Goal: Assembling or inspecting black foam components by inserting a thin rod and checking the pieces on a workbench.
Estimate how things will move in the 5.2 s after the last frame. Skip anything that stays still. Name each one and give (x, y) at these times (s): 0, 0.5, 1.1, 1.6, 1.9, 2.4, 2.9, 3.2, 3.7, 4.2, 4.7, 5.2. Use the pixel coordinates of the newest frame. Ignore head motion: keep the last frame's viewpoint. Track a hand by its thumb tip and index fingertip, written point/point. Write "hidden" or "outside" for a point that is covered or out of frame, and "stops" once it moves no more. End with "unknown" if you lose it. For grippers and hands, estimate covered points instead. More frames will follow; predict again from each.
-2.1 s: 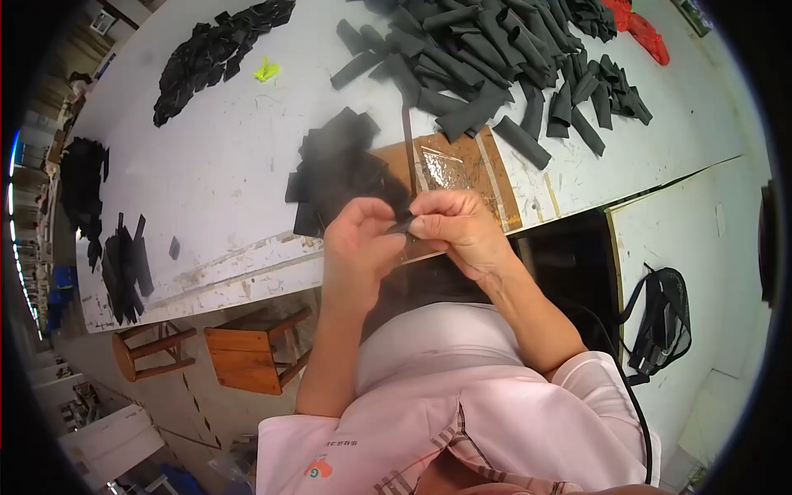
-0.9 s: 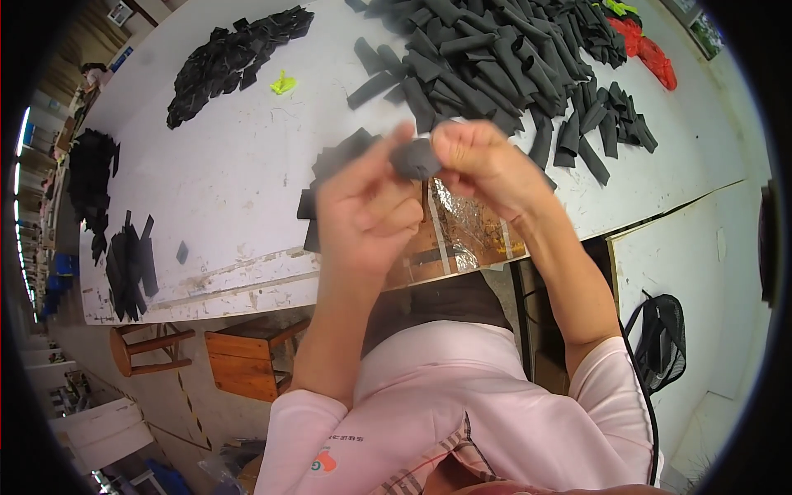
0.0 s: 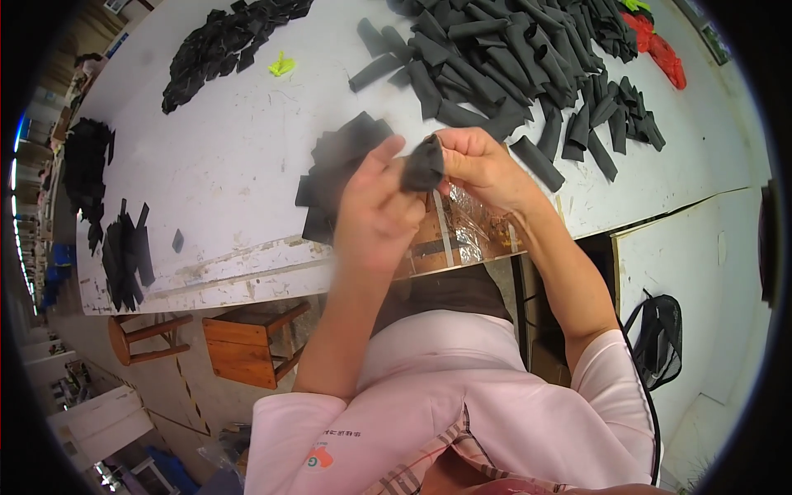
black fabric sleeve: (422, 165) (407, 153) (445, 168) (422, 164) (435, 163) (452, 164) (425, 166) (416, 166) (387, 112) hidden hidden hidden
black fabric sleeve: hidden hidden hidden hidden hidden hidden hidden hidden hidden (347, 180) (368, 227) (378, 232)
left hand: (385, 160)/(397, 136) (386, 144)/(415, 112) (426, 167)/(426, 152) (411, 160)/(409, 159) (416, 167)/(418, 163) (459, 180)/(457, 166) (391, 150)/(405, 126) (368, 148)/(392, 130) (375, 157)/(375, 151) (346, 172)/(343, 175) (325, 242)/(325, 231) (360, 240)/(363, 241)
right hand: (430, 151)/(434, 174) (438, 141)/(441, 168) (450, 167)/(447, 156) (436, 193)/(437, 182) (428, 194)/(433, 189) (430, 202)/(435, 198) (432, 192)/(439, 179) (424, 200)/(444, 198) (434, 166)/(452, 175) (426, 234)/(424, 246) (359, 237)/(370, 233) (415, 240)/(407, 230)

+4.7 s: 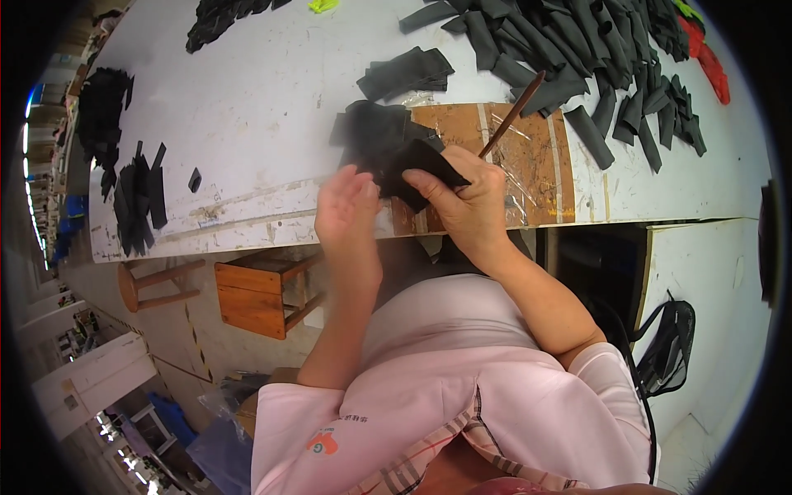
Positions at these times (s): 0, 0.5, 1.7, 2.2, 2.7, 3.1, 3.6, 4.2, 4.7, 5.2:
black fabric sleeve: (418, 171) (427, 178) (443, 191) (461, 185) (525, 156) (472, 117) (476, 125) (503, 119) (493, 111) (516, 118)
left hand: (367, 184)/(365, 172) (408, 184)/(410, 186) (416, 202)/(411, 173) (449, 196)/(452, 175) (490, 143)/(518, 83) (444, 104)/(480, 80) (481, 129)/(484, 102) (482, 112)/(490, 88) (472, 102)/(474, 88) (524, 105)/(525, 95)
right hand: (407, 181)/(419, 178) (465, 193)/(459, 180) (453, 192)/(458, 206) (476, 188)/(482, 189) (566, 105)/(560, 135) (494, 106)/(491, 132) (483, 114)/(485, 140) (514, 127)/(519, 121) (488, 142)/(493, 130) (496, 140)/(497, 133)

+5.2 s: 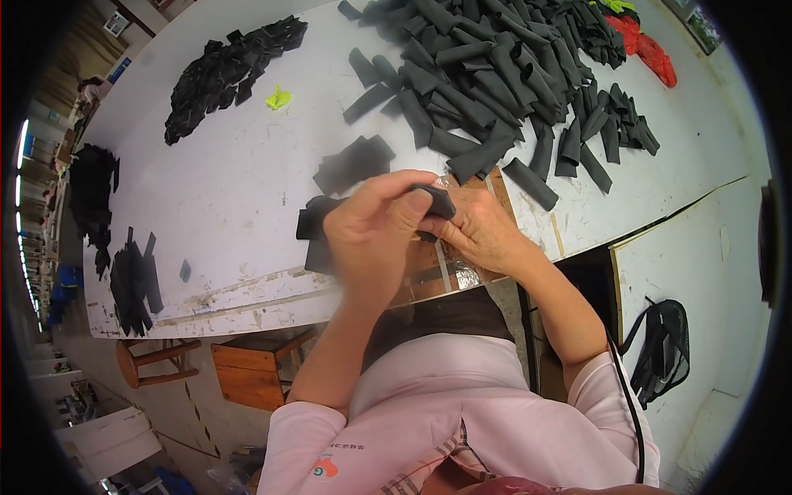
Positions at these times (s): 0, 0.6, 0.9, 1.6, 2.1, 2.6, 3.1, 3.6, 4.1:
black fabric sleeve: (434, 203) (402, 211) (432, 130) hidden hidden hidden hidden hidden hidden
black fabric sleeve: hidden hidden hidden (411, 279) (420, 272) (417, 278) (401, 279) (391, 277) (392, 249)
left hand: (429, 198)/(431, 187) (358, 201)/(374, 189) (357, 216)/(356, 203) (384, 272)/(386, 269) (386, 276)/(399, 280) (396, 285)/(404, 286) (388, 280)/(390, 276) (385, 282)/(381, 274) (373, 277)/(369, 259)
right hand: (424, 223)/(427, 214) (415, 236)/(432, 233) (459, 131)/(441, 166) (401, 301)/(408, 270) (438, 281)/(434, 270) (445, 277)/(437, 267) (416, 314)/(418, 278) (406, 287)/(412, 280) (399, 280)/(402, 292)

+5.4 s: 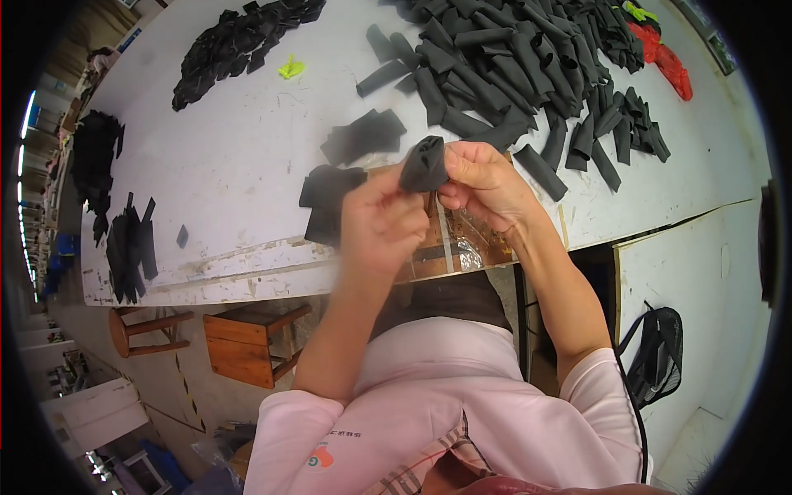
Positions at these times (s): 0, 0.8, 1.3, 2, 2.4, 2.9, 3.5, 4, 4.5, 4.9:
black fabric sleeve: (423, 165) (438, 179) (411, 161) (453, 170) (428, 160) (425, 182) hidden hidden hidden hidden
black fabric sleeve: hidden hidden hidden hidden hidden hidden (367, 197) (351, 188) (373, 233) (388, 257)
left hand: (388, 162)/(418, 141) (413, 186)/(417, 157) (391, 174)/(393, 156) (466, 192)/(459, 173) (375, 127)/(400, 120) (395, 150)/(401, 156) (384, 206)/(354, 185) (337, 198)/(335, 192) (328, 241)/(330, 229) (360, 240)/(365, 219)
right hand: (447, 146)/(441, 168) (432, 168)/(437, 188) (431, 197)/(445, 180) (438, 208)/(445, 201) (443, 198)/(447, 181) (429, 208)/(454, 203) (499, 59)/(474, 77) (409, 250)/(408, 262) (366, 235)/(376, 229) (378, 259)/(385, 243)

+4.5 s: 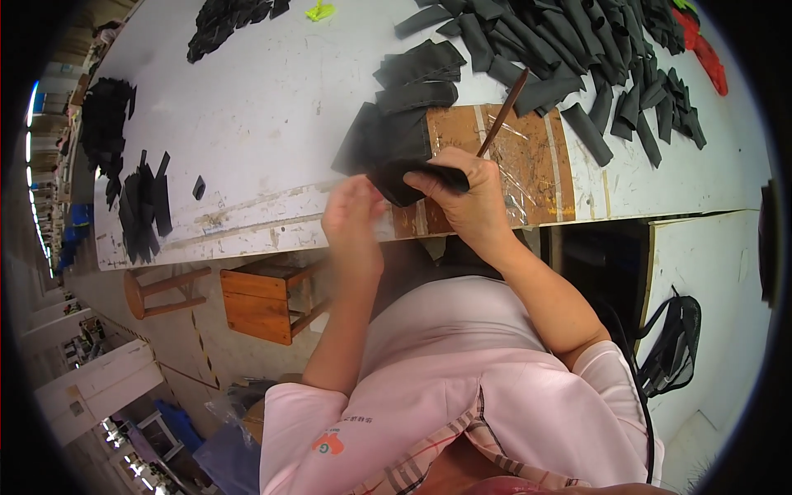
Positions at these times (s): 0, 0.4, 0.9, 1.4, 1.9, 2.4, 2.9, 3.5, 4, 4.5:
black fabric sleeve: (416, 178) (434, 205) (455, 208) (471, 211) (517, 235) (498, 262) (498, 283) (513, 220) (495, 214) (462, 282)
left hand: (364, 186)/(366, 173) (409, 182)/(416, 159) (397, 208)/(397, 202) (426, 200)/(424, 200) (433, 261)/(431, 249) (466, 236)/(468, 222) (470, 278)/(481, 269) (474, 234)/(474, 229) (465, 231)/(466, 214) (449, 275)/(470, 216)
right hand: (409, 180)/(420, 174) (421, 208)/(430, 190) (425, 219)/(421, 190) (476, 178)/(477, 179) (543, 233)/(542, 234) (506, 265)/(514, 260) (497, 288)/(499, 278) (490, 251)/(496, 245) (495, 249)/(486, 254) (484, 257)/(471, 260)

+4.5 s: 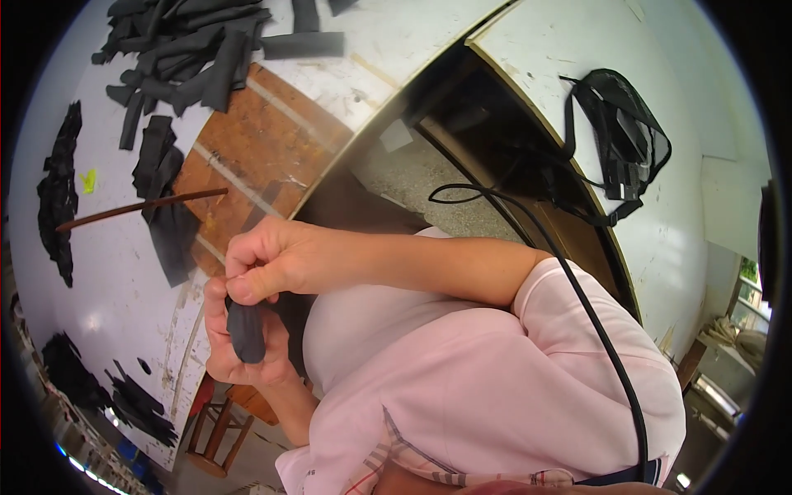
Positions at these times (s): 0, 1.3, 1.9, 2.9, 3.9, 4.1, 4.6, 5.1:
black fabric sleeve: (246, 329) (158, 181) (135, 196) (122, 205) hidden hidden hidden hidden
black fabric sleeve: hidden hidden hidden hidden (175, 239) (139, 275) (165, 249) (171, 251)
left hand: (240, 328)/(214, 269) (151, 209)/(144, 186) (127, 234)/(120, 221) (80, 249)/(83, 222) (163, 255)/(161, 260) (138, 283)/(134, 284) (157, 317)/(156, 291) (179, 301)/(177, 290)
right hand: (236, 299)/(243, 302) (151, 173)/(174, 183) (176, 202)/(178, 171) (176, 191)/(170, 180) (200, 215)/(224, 216) (210, 271)/(220, 260) (161, 258)/(169, 259) (170, 255)/(181, 260)

